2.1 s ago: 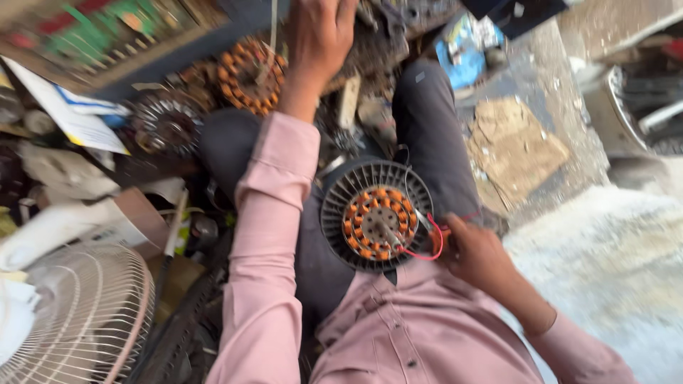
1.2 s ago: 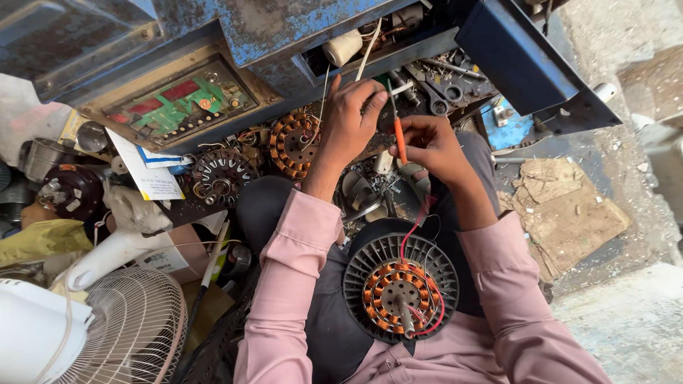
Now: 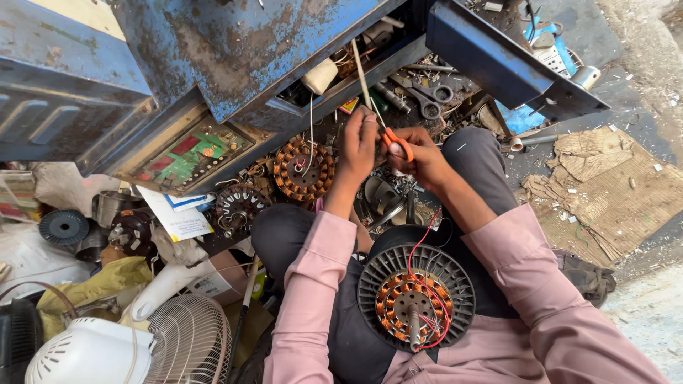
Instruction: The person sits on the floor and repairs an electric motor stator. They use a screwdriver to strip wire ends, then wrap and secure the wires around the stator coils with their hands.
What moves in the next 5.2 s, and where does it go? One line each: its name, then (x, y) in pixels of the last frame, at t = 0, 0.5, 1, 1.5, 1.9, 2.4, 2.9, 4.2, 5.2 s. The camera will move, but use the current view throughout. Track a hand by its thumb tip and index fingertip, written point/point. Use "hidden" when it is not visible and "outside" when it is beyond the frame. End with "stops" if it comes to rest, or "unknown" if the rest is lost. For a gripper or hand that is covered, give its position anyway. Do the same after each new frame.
long white insulating sleeve: (361, 75) (362, 77) (350, 74) (341, 75) (347, 71) (354, 69) (358, 75) (345, 68) (355, 72)
left hand: (370, 116)/(373, 126) (368, 118)/(369, 123) (362, 112)/(365, 111) (364, 111)/(361, 111) (371, 112)/(368, 113) (368, 116)/(371, 118) (368, 114)/(368, 123) (360, 114)/(359, 118) (376, 110)/(368, 109)
right hand: (393, 150)/(385, 154) (409, 145)/(404, 151) (399, 160)/(399, 147) (395, 149)/(394, 141) (387, 158)/(388, 143) (385, 162)/(385, 154) (385, 152)/(385, 154) (386, 161)/(391, 148) (385, 155)/(387, 139)

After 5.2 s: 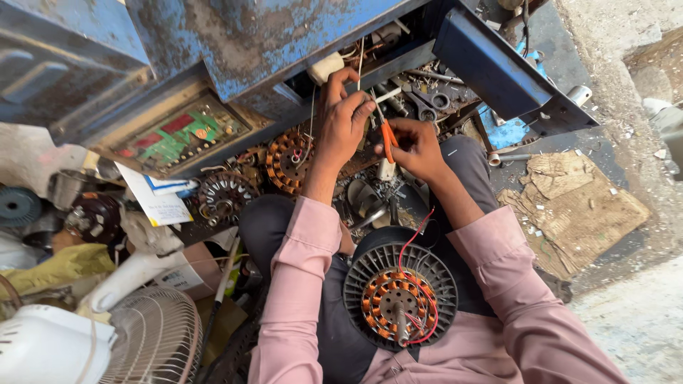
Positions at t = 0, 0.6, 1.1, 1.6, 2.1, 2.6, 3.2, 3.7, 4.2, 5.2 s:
copper-wound stator in black ribbed housing: (399, 303) (399, 303) (399, 303) (399, 303) (399, 303) (399, 303) (399, 303) (399, 303) (385, 292) (385, 287)
orange-handled scissors: (385, 128) (389, 131) (389, 130) (391, 124) (401, 127) (415, 118) (386, 118) hidden hidden hidden
long white insulating sleeve: (361, 64) (361, 66) (370, 66) (375, 67) (382, 67) hidden hidden hidden hidden hidden
short white sleeve piece: hidden hidden hidden hidden hidden hidden (349, 204) (397, 372) (449, 298) (434, 300)
left hand: (377, 104)/(368, 103) (374, 106)/(372, 106) (370, 101)/(374, 111) (369, 102)/(372, 114) (370, 101)/(373, 110) (361, 61)/(347, 31) (334, 196)/(332, 193) (399, 381)/(396, 379) (406, 303)/(398, 301) (408, 294)/(404, 287)
right hand: (380, 151)/(383, 135) (384, 152)/(386, 147) (393, 145)/(386, 150) (397, 133)/(391, 142) (412, 130)/(397, 141) (409, 125)/(420, 112) (399, 163)/(404, 150) (406, 370)/(401, 372) (439, 298)/(438, 295) (422, 298)/(421, 299)

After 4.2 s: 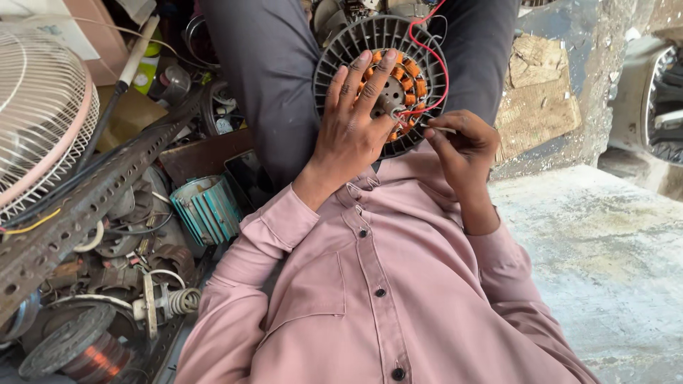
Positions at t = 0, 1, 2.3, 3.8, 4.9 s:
short white sleeve piece: (443, 130) (427, 127) hidden hidden (414, 126)
left hand: (397, 122)/(387, 120) (401, 113)/(399, 104) (392, 113)/(393, 97) (391, 115)/(400, 97) (414, 136)/(409, 124)
right hand: (429, 131)/(432, 125) (413, 125)/(413, 123) (411, 111)/(412, 111) (427, 118)/(435, 111) (425, 136)/(431, 133)

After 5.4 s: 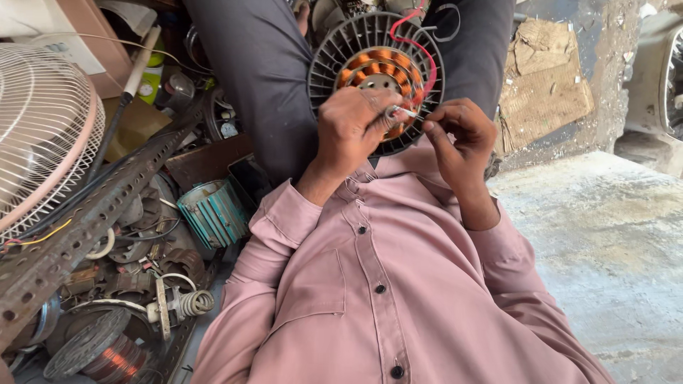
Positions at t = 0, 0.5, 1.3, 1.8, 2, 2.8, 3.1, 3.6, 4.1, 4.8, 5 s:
left hand: (406, 115)/(397, 96) (405, 117)/(411, 108) (403, 123)/(402, 115) (399, 122)/(399, 114) (397, 121)/(402, 113) (398, 116)/(393, 116) (396, 118)/(396, 115) (401, 117)/(401, 110) (405, 118)/(405, 113) stops
right hand: (426, 122)/(433, 120) (419, 118)/(422, 116) (411, 124)/(408, 112) (423, 121)/(419, 114) (409, 123)/(407, 111) (427, 122)/(422, 123) (419, 128)/(425, 116) (413, 124)/(412, 123) (415, 120)/(411, 120) (424, 115)/(429, 116) (431, 113)/(431, 111)

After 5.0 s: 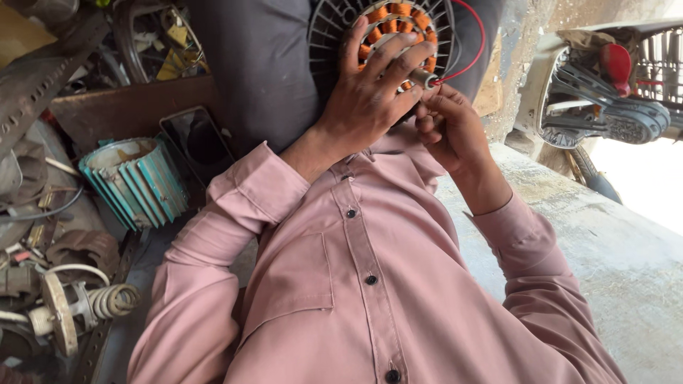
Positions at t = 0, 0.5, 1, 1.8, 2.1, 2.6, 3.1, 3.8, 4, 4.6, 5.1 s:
right hand: (439, 91)/(438, 89) (423, 102)/(423, 112) (422, 99)/(419, 102) (425, 109)/(429, 106) (424, 112)/(430, 107) (419, 115)/(419, 115) (423, 107)/(416, 115) (425, 120)/(426, 116) (423, 108)/(413, 117) (428, 113)/(420, 116) (416, 112)/(415, 116)

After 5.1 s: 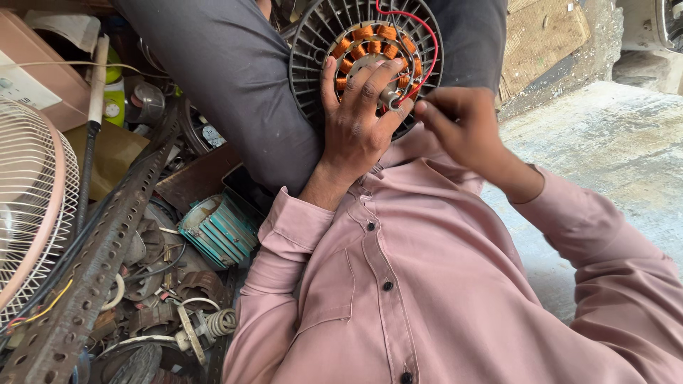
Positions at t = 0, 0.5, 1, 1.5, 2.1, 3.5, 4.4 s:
copper-wound stator in black ribbed housing: (371, 68) (375, 68) (376, 62) (383, 66) (399, 65) (391, 68) (388, 67)
short white sleeve piece: hidden hidden hidden hidden (430, 101) hidden (416, 98)
left hand: (407, 103)/(405, 105) (405, 102)/(409, 100) (408, 99)/(412, 98) (411, 99)/(417, 99) (413, 104)/(424, 91) (413, 106)/(422, 98) (411, 98)/(411, 85)
right hand: (418, 110)/(419, 114) (416, 105)/(418, 120) (425, 103)/(422, 114) (441, 104)/(430, 115) (450, 105)/(442, 119) (425, 108)/(433, 101) (431, 105)/(430, 95)

